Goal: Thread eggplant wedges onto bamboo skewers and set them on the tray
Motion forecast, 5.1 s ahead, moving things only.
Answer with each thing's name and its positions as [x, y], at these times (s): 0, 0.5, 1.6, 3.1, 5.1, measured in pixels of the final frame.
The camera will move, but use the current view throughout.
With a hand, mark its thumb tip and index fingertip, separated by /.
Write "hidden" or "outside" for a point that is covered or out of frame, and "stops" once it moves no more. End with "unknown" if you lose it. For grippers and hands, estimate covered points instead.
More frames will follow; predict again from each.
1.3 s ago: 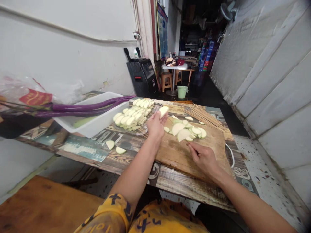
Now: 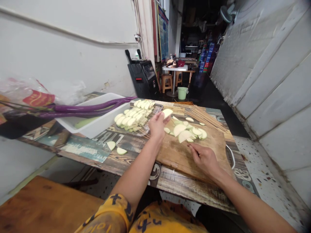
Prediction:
bamboo skewer with eggplant wedges: [183, 134] [183, 133] [183, 134] [184, 133] [216, 117]
large pale eggplant wedge: [167, 113] [168, 114] [169, 116] [171, 116] [213, 104]
left hand: [163, 113]/[163, 112] [165, 112]/[166, 111] [166, 114]/[167, 113] [169, 113]/[170, 113] [191, 136]/[195, 131]
right hand: [192, 149]/[187, 149] [191, 148]/[187, 149] [190, 147]/[185, 148] [191, 146]/[187, 146] [215, 129]/[209, 129]

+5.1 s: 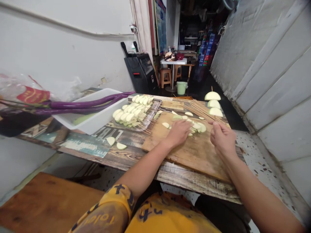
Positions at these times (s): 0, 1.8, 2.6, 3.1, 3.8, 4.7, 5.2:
bamboo skewer with eggplant wedges: [215, 110] hidden [189, 121] [187, 122] [185, 124] [184, 125] [183, 126]
large pale eggplant wedge: [212, 96] hidden [181, 111] [177, 114] [176, 115] [174, 116] [173, 117]
left hand: [190, 130]/[194, 125] [191, 138]/[189, 133] [165, 108]/[167, 111] [166, 108]/[168, 109] [168, 109]/[164, 104] [164, 107]/[163, 106] [164, 107]/[165, 107]

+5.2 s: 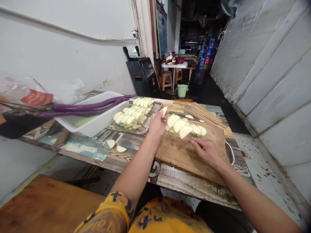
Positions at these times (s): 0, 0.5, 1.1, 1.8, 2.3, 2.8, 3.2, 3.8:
small pale eggplant wedge: [164, 111] [164, 111] [165, 112] [168, 113] [169, 113] [170, 112] stops
left hand: [164, 110]/[165, 110] [164, 109]/[164, 110] [165, 110]/[162, 111] [167, 110]/[165, 112] [168, 111]/[167, 113] [169, 111]/[167, 113] stops

